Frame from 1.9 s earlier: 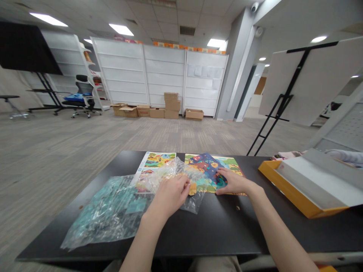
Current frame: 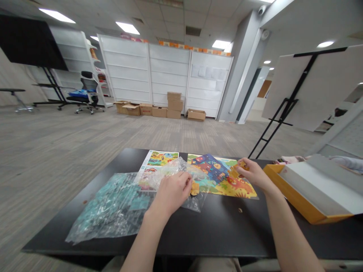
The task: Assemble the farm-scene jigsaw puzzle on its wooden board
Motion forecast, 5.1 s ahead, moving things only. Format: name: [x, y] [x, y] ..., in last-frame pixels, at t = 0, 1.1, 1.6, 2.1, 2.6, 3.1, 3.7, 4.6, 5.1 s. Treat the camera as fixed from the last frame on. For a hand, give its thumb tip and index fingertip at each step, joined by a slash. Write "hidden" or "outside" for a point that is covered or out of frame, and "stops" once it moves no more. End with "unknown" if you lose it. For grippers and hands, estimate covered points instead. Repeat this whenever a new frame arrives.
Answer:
clump of yellow-backed puzzle pieces: [237, 169] [230, 180] [229, 176] [199, 180] [196, 183] [194, 190] hidden hidden hidden
single yellow-backed puzzle piece: hidden hidden [216, 187] hidden hidden hidden [216, 186] [195, 183] hidden
left hand: [189, 180]/[189, 183] [186, 180]/[187, 184] [187, 179]/[187, 183] [188, 177]/[190, 178] [188, 174]/[190, 175] [187, 176]/[188, 178] stops
right hand: [234, 168]/[237, 167] [229, 177]/[234, 173] [228, 173]/[229, 169] [197, 179]/[198, 177] [192, 177]/[190, 175] [190, 181]/[191, 183] [217, 188]/[214, 180] [193, 179]/[192, 177] [212, 180]/[214, 173]

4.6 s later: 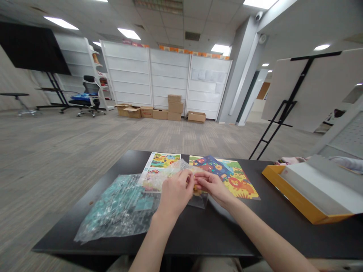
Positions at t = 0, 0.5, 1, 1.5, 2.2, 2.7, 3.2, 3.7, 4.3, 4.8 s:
right hand: [196, 179]/[195, 178] [215, 181]/[216, 174] [218, 178]/[219, 178] [218, 173]/[222, 177] [207, 180]/[204, 178] [219, 179]/[221, 177] [220, 177]/[223, 177] [223, 176]/[224, 176] [224, 179]/[221, 178] [221, 187]/[221, 180]

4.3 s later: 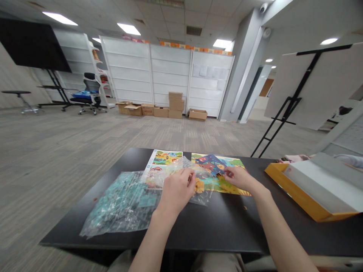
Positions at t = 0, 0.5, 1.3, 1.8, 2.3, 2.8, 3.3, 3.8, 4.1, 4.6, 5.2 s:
small clump of yellow-backed puzzle pieces: hidden [226, 178] [220, 188] [200, 184] hidden hidden hidden hidden hidden hidden hidden
clump of blue and yellow puzzle pieces: hidden hidden hidden hidden hidden [223, 172] [222, 172] [237, 163] [221, 175] [220, 175] [218, 178]
right hand: [226, 176]/[224, 176] [223, 185]/[223, 178] [217, 181]/[223, 191] [204, 182]/[198, 176] [221, 173]/[228, 174] [223, 172]/[228, 173] [215, 177]/[216, 173] [227, 164]/[228, 163] [216, 176]/[220, 181] [216, 173]/[217, 178] [218, 184]/[211, 180]

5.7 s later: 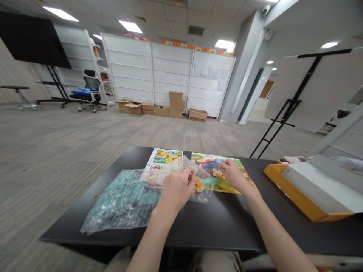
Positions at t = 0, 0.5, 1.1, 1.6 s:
clump of blue and yellow puzzle pieces: [218, 173] [217, 172] [220, 173] [232, 177]
right hand: [220, 168]/[216, 166] [217, 172]/[216, 170] [218, 173]/[221, 170] [229, 178]/[233, 177]

